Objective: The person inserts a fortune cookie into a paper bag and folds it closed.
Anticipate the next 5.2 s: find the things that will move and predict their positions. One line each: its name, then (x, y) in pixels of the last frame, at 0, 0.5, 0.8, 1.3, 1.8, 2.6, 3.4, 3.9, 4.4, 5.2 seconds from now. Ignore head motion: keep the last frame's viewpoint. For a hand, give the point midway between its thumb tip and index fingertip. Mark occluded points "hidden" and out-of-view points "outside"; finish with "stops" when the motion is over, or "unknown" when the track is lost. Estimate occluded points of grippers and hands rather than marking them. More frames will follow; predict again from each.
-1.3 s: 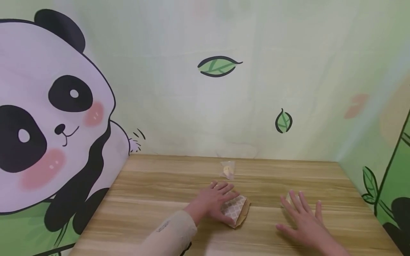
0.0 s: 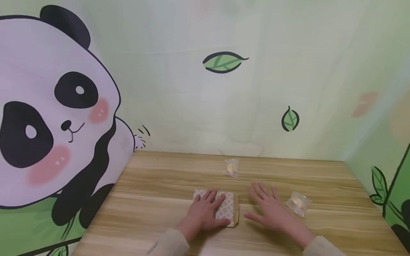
fortune cookie in clear wrapper: (232, 168) (232, 168) (232, 168) (232, 168) (232, 168) (230, 168) (233, 177) (246, 196) stops
right hand: (241, 194) (229, 198) (229, 201) (230, 201) (230, 202) (225, 170) (227, 173) (239, 194) (244, 184) (240, 188)

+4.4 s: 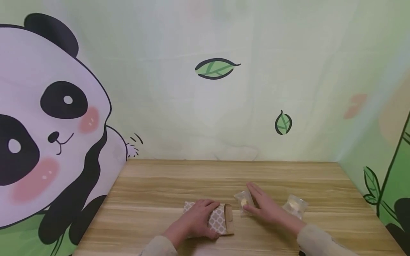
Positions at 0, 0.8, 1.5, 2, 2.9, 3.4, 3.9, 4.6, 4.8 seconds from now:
fortune cookie in clear wrapper: (245, 202) (244, 201) (240, 202) (232, 211) (229, 210) (228, 208) hidden hidden hidden
right hand: (240, 189) (237, 193) (234, 193) (228, 201) (228, 200) (225, 205) (226, 198) (225, 194) (224, 194)

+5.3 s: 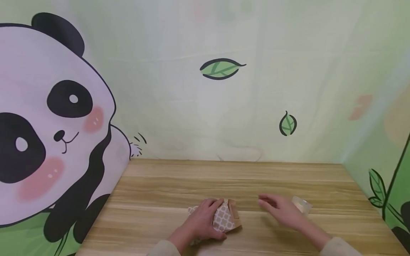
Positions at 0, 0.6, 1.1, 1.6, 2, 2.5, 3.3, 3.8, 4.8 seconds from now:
fortune cookie in clear wrapper: (301, 206) (295, 208) (274, 211) (263, 213) (263, 213) (259, 209) (252, 207) (240, 214) (239, 210)
right hand: (252, 194) (284, 202) (264, 205) (257, 200) (258, 195) (255, 195) (247, 201) (235, 204) (237, 200)

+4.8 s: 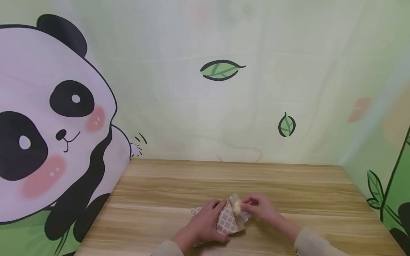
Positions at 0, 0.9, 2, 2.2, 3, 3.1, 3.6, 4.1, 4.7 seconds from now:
patterned brown paper bag: (220, 220) (221, 219) (221, 219) (222, 219) (224, 216) (226, 215) (232, 221) (237, 226) (237, 222)
left hand: (224, 211) (223, 209) (224, 208) (226, 208) (226, 204) (227, 203) (227, 192) (227, 198) (223, 196)
right hand: (236, 200) (235, 208) (231, 200) (231, 200) (243, 201) (240, 203) (241, 194) (236, 190) (242, 194)

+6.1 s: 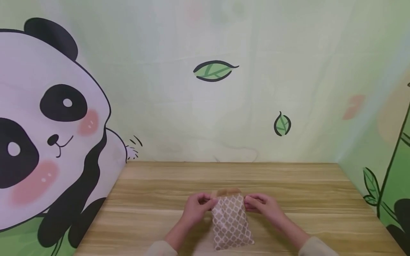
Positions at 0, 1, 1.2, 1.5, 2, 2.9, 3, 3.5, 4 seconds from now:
patterned brown paper bag: (231, 220) (237, 224) (238, 224) (238, 224) (238, 225) (239, 227) (239, 226) (238, 229) (237, 231)
left hand: (213, 195) (214, 196) (214, 197) (214, 196) (216, 193) (217, 200) (217, 200) (217, 200) (222, 201)
right hand: (240, 192) (240, 194) (240, 194) (241, 193) (241, 193) (241, 196) (241, 195) (233, 195) (234, 200)

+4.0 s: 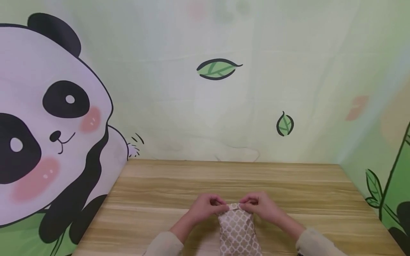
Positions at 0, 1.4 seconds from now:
right hand: (235, 199) (239, 208)

